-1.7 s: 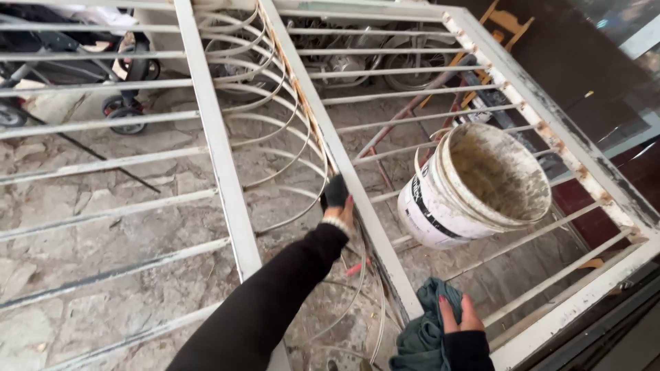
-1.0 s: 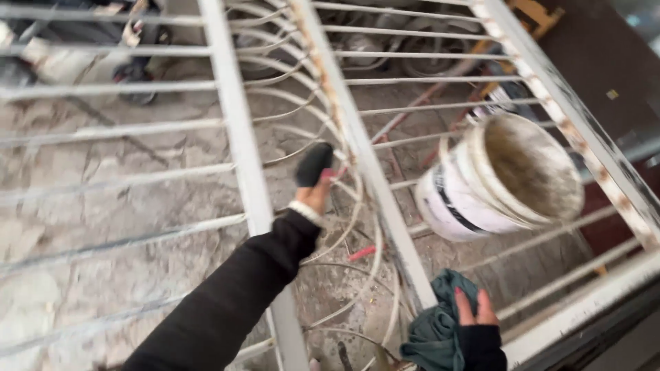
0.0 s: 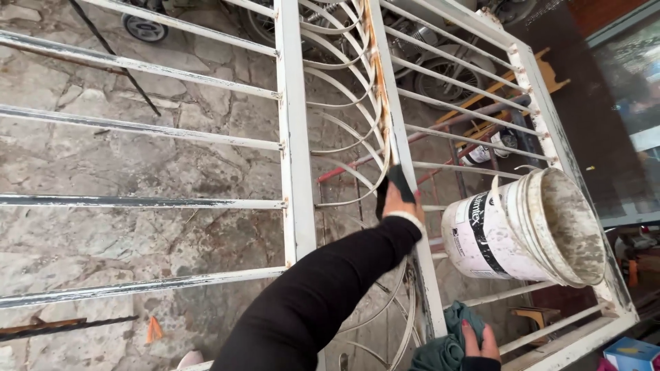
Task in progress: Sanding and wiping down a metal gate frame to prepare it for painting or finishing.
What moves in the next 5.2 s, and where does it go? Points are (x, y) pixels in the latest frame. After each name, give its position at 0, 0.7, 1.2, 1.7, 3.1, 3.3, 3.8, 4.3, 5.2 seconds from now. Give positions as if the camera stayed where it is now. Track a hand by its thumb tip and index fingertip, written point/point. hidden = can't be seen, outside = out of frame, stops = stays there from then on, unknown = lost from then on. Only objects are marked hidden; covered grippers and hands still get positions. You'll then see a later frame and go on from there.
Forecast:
black sandpaper sheet: (397, 184) (388, 196) (364, 216) (360, 210) (383, 192) (374, 216) (343, 227) (338, 225) (321, 229)
green cloth rag: (447, 341) (438, 339) (429, 349) (423, 346) (424, 347) (425, 348) (423, 343) (432, 345) (442, 354)
left hand: (416, 202)/(400, 185) (408, 205)/(394, 184) (377, 227)/(374, 212) (375, 221)/(362, 227) (397, 206)/(392, 180) (386, 224)/(389, 202) (362, 235)/(340, 227) (340, 238)/(320, 233) (328, 234)/(305, 228)
right hand: (464, 318)/(476, 327) (458, 318)/(477, 328) (457, 318)/(465, 318) (452, 317)/(464, 316) (451, 317)/(465, 317) (453, 317)/(466, 317) (453, 314)/(464, 314) (466, 318)/(471, 318) (476, 323)/(477, 320)

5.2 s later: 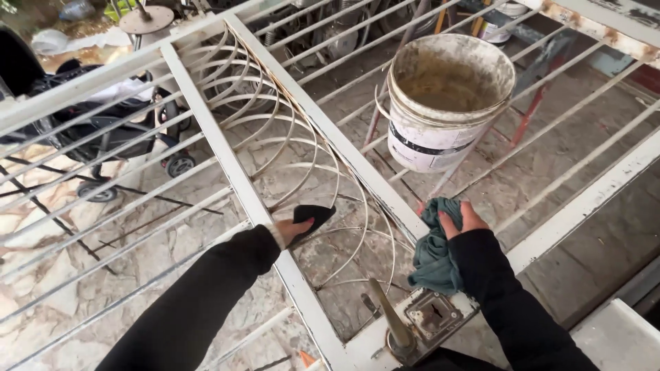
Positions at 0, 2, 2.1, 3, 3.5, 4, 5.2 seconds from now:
black sandpaper sheet: (313, 216) (323, 194) (323, 194) (324, 210) (308, 210) (313, 204) (317, 200)
left hand: (315, 217)/(307, 223) (321, 198)/(327, 195) (335, 194)/(331, 200) (335, 213)/(325, 218) (311, 216)/(302, 225) (321, 211)/(314, 223) (327, 208)/(318, 218)

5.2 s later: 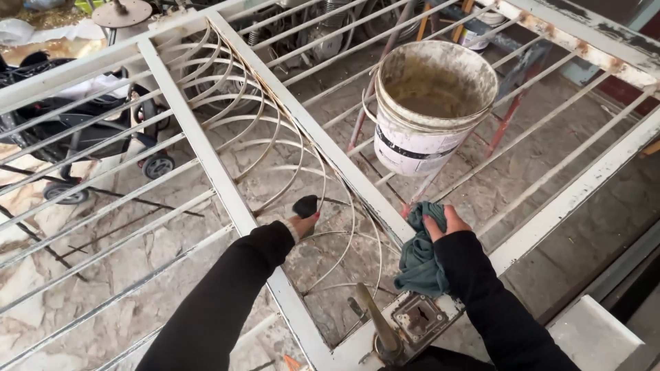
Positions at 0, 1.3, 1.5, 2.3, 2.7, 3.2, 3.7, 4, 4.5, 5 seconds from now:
black sandpaper sheet: (305, 206) (257, 181) (318, 167) (314, 151) (314, 143) (313, 148) (317, 151) (317, 144) (344, 158) (311, 135)
green cloth rag: (422, 254) (422, 254) (423, 254) (425, 260) (426, 259) (426, 259) (430, 262) (430, 264) (437, 256) (445, 252)
left hand: (316, 214)/(306, 224) (282, 179)/(275, 175) (333, 169)/(315, 167) (327, 148)/(307, 136) (328, 146)/(309, 131) (325, 146)/(310, 134) (328, 152)/(313, 139) (330, 147)/(314, 138) (359, 173)/(346, 156) (319, 143)/(316, 137)
right hand: (426, 212)/(445, 206) (425, 216)/(444, 208) (426, 219)/(445, 207) (427, 221)/(449, 214) (428, 221)/(451, 212) (426, 219)/(443, 214) (431, 224)/(457, 216) (433, 224)/(448, 224) (434, 217)/(451, 212) (437, 214)/(457, 205)

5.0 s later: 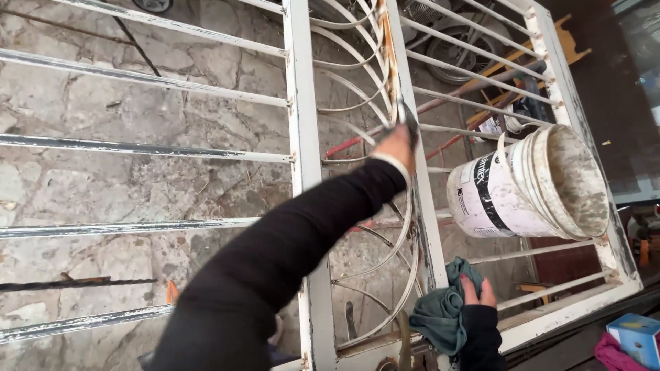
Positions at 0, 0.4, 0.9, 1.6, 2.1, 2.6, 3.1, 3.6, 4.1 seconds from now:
black sandpaper sheet: (407, 125) (399, 158) (390, 168) (338, 186) (336, 189) (337, 192) (328, 185) stops
green cloth rag: (442, 309) (438, 311) (430, 308) (422, 297) stops
left hand: (410, 139)/(407, 130) (418, 170)/(402, 154) (398, 179)/(386, 178) (344, 202)/(325, 202) (340, 211)/(321, 204) (340, 212)/(318, 200) (338, 206)/(315, 197) (338, 206)/(315, 195) (365, 197)/(338, 192)
right hand: (465, 277)/(476, 277) (460, 278)/(477, 278) (457, 277)/(469, 278) (450, 266)/(462, 268) (450, 264)/(460, 266) (449, 267)/(458, 268) (447, 267)/(457, 267) (452, 270)/(459, 270) (449, 266)/(459, 266)

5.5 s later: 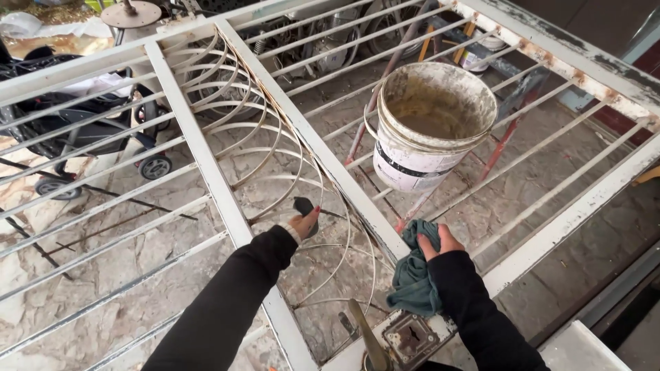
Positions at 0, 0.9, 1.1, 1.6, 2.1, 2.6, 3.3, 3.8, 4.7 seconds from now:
black sandpaper sheet: (304, 208) (300, 208) (301, 202) (298, 197) (293, 205) (292, 215) (283, 222) (287, 225) (296, 214)
left hand: (317, 205)/(306, 217) (329, 204)/(313, 219) (330, 198)/(311, 211) (328, 191)/(309, 206) (319, 205)/(303, 215) (313, 218)/(300, 232) (306, 227)/(284, 234) (307, 226)/(289, 233) (323, 212)/(307, 223)

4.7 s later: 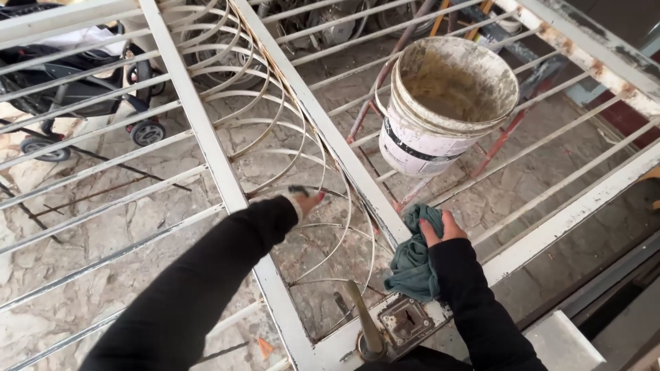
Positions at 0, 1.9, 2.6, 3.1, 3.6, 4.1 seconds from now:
black sandpaper sheet: (298, 192) (438, 113) (359, 60) (289, 130) (342, 149) (341, 142)
green cloth rag: (415, 256) (402, 256) (414, 256) (437, 254) (440, 252) (442, 251)
left hand: (327, 192)/(308, 202) (448, 109)/(442, 96) (337, 32)/(340, 47) (294, 130)/(285, 129) (365, 152)/(345, 142) (363, 146)/(348, 129)
right hand: (422, 219)/(444, 213) (411, 224)/(424, 213) (422, 222)/(439, 211) (434, 217)/(455, 210) (442, 218)/(453, 217) (442, 219)/(466, 215)

